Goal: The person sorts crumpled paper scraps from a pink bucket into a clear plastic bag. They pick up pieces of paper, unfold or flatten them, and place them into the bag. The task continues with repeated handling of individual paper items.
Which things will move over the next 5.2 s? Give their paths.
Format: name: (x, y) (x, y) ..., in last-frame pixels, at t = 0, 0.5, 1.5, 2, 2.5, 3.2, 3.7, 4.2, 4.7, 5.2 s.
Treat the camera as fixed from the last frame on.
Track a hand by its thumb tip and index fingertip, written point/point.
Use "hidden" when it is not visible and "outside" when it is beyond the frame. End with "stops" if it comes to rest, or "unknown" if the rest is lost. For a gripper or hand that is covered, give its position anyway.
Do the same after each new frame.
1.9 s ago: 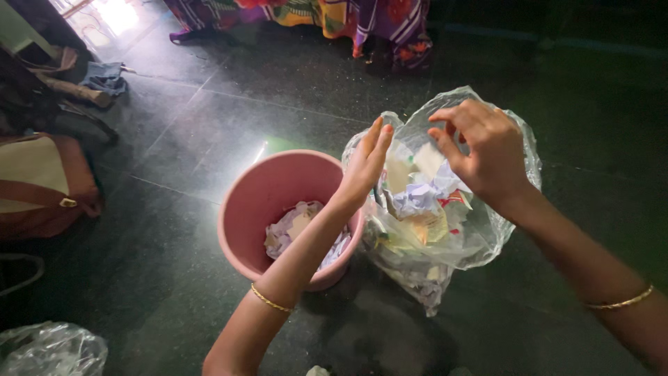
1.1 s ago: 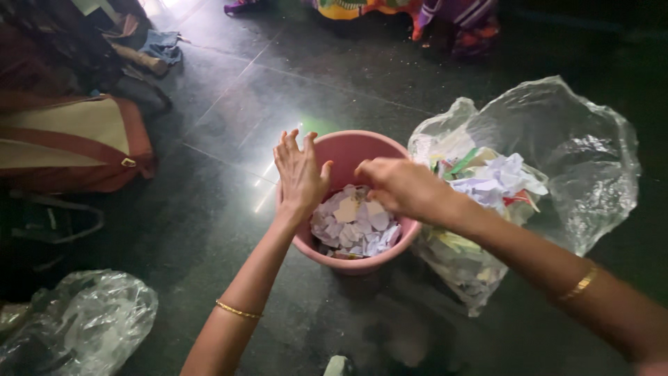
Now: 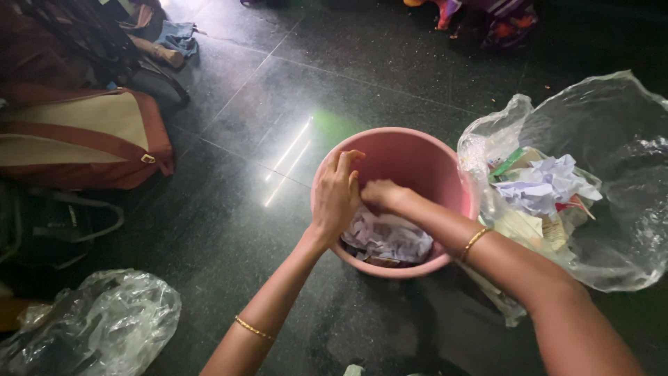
cream card piece: hidden (416, 149) (565, 187) (536, 169) (551, 159) (556, 168) (548, 165) (540, 161) (542, 154) (487, 124)
left hand: (354, 174)/(357, 155) (347, 136)/(358, 132) (583, 171)/(569, 170) (548, 139)/(534, 142) (538, 139)/(541, 133) (592, 155)/(578, 148) (587, 138)/(571, 157) (582, 135)/(569, 151) (592, 125)/(567, 138) (534, 97)/(520, 112)
right hand: (376, 211)/(376, 212) (424, 131)/(417, 113) (590, 190)/(594, 179) (585, 210)/(585, 207) (607, 168)/(610, 154) (587, 170)/(590, 156) (598, 164)/(607, 157) (591, 169)/(599, 156) (596, 165)/(601, 157) (595, 185)/(607, 175)

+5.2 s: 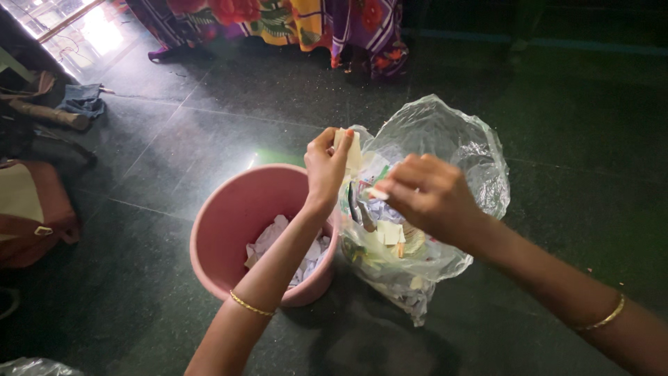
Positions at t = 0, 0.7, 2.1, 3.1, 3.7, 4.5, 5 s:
cream card piece: (349, 151) (378, 180) (378, 180) (378, 180) (378, 180) hidden hidden
large crumpled white paper sheet: hidden hidden (272, 251) (268, 236) (267, 221) (280, 210) (285, 169)
left hand: (351, 129)/(349, 142) (350, 148)/(345, 130) (207, 219)/(209, 204) (217, 208)/(196, 185) (261, 223)/(259, 206) (275, 212)/(273, 208) (260, 196)/(260, 192)
right hand: (376, 198)/(380, 189) (404, 138)/(407, 134) (277, 234)/(265, 228) (268, 231)/(263, 218) (285, 217)/(283, 199) (300, 210)/(300, 193) (313, 183)/(339, 188)

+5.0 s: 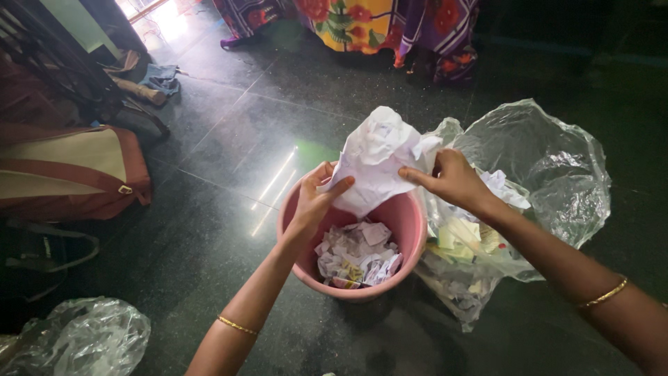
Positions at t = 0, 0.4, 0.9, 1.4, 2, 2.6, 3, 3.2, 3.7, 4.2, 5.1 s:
large crumpled white paper sheet: (380, 159) (394, 185) (385, 184) (413, 173) (450, 168) (491, 184) (509, 183) (502, 181) (486, 171) (513, 149) (478, 212)
left hand: (352, 182)/(348, 178) (369, 196)/(375, 175) (355, 170)/(358, 160) (361, 156)/(350, 130) (391, 167)/(415, 134) (471, 210)/(453, 141) (475, 204)/(477, 180) (473, 190)/(470, 176) (491, 193)/(497, 179) (483, 179)/(480, 153) (472, 247)/(473, 237)
right hand: (403, 175)/(426, 183) (411, 178)/(404, 158) (413, 168)/(393, 162) (437, 162)/(438, 139) (483, 158)/(483, 130) (526, 168)/(531, 139) (529, 170)/(529, 147) (524, 174)/(525, 139) (480, 203)/(492, 141) (521, 163)/(510, 133) (479, 233)/(474, 216)

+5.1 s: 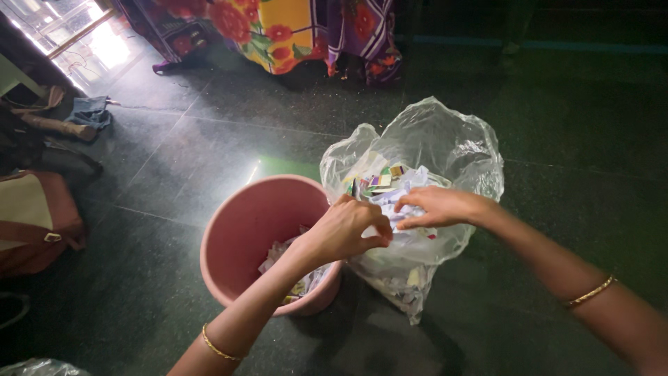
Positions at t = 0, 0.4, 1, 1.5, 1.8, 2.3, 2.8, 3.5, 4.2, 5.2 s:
small white paper scrap: (315, 246) (315, 246) (315, 246) (315, 246) (303, 240) (280, 227) (299, 205) (341, 203) (346, 187) (343, 189)
left hand: (387, 246)/(388, 236) (337, 179)/(331, 158) (258, 213)/(260, 203) (256, 225)/(258, 218) (254, 229)/(257, 223) (263, 229)/(249, 206) (287, 207)/(287, 198) (332, 201)/(334, 205) (325, 193)/(330, 192) (320, 178)/(325, 182)
right hand: (403, 229)/(400, 213) (377, 176)/(376, 158) (292, 241)/(285, 224) (316, 244)/(318, 243) (322, 248)/(322, 247) (277, 216)/(273, 213) (300, 213)/(292, 179) (344, 208)/(344, 185) (369, 180)/(359, 154) (357, 208)/(359, 181)

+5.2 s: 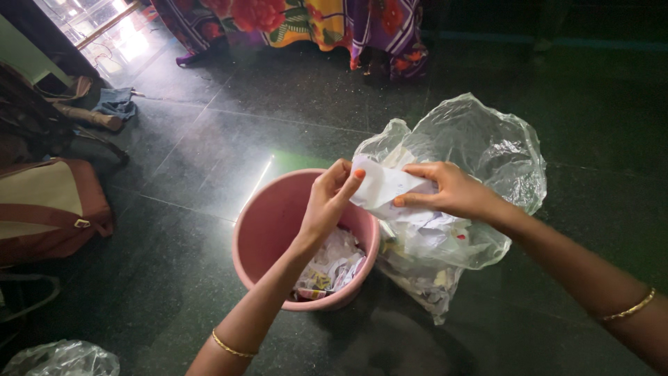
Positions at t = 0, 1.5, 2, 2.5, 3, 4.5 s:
small white paper scrap: (384, 185) (335, 144) (437, 165) (437, 165) hidden hidden
left hand: (361, 173)/(364, 177) (337, 129)/(341, 132) (415, 130)/(394, 115) (381, 156)/(378, 147) (316, 176)/(313, 169) (294, 228)/(296, 225)
right hand: (398, 205)/(397, 177) (415, 162)/(420, 154) (458, 136)/(461, 125) (439, 161)/(439, 149) (354, 203)/(350, 191) (320, 303)/(310, 299)

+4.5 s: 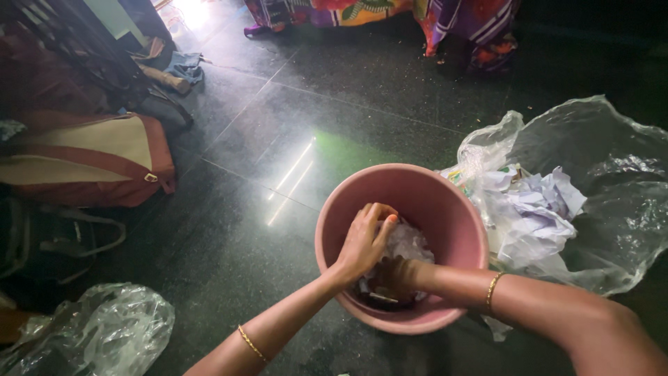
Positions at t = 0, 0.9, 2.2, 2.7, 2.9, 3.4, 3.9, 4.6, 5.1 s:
crumpled paper with yellow print: hidden (380, 223) (461, 200) (539, 153) (575, 146) (562, 153) (558, 172) (554, 169) (560, 166)
left hand: (392, 218)/(391, 215) (368, 189)/(365, 184) (434, 206)/(435, 199) (474, 180)/(475, 180) (504, 166)/(500, 167) (518, 153)/(515, 147) (540, 161)/(525, 154) (539, 149)/(524, 142) (550, 140)/(538, 139)
right hand: (385, 297)/(372, 290) (396, 220)/(380, 215) (457, 191)/(447, 179) (548, 137)/(539, 125) (609, 128)/(601, 120) (665, 149)/(660, 135) (606, 163)/(611, 124) (574, 178)/(573, 170) (579, 184)/(584, 174)

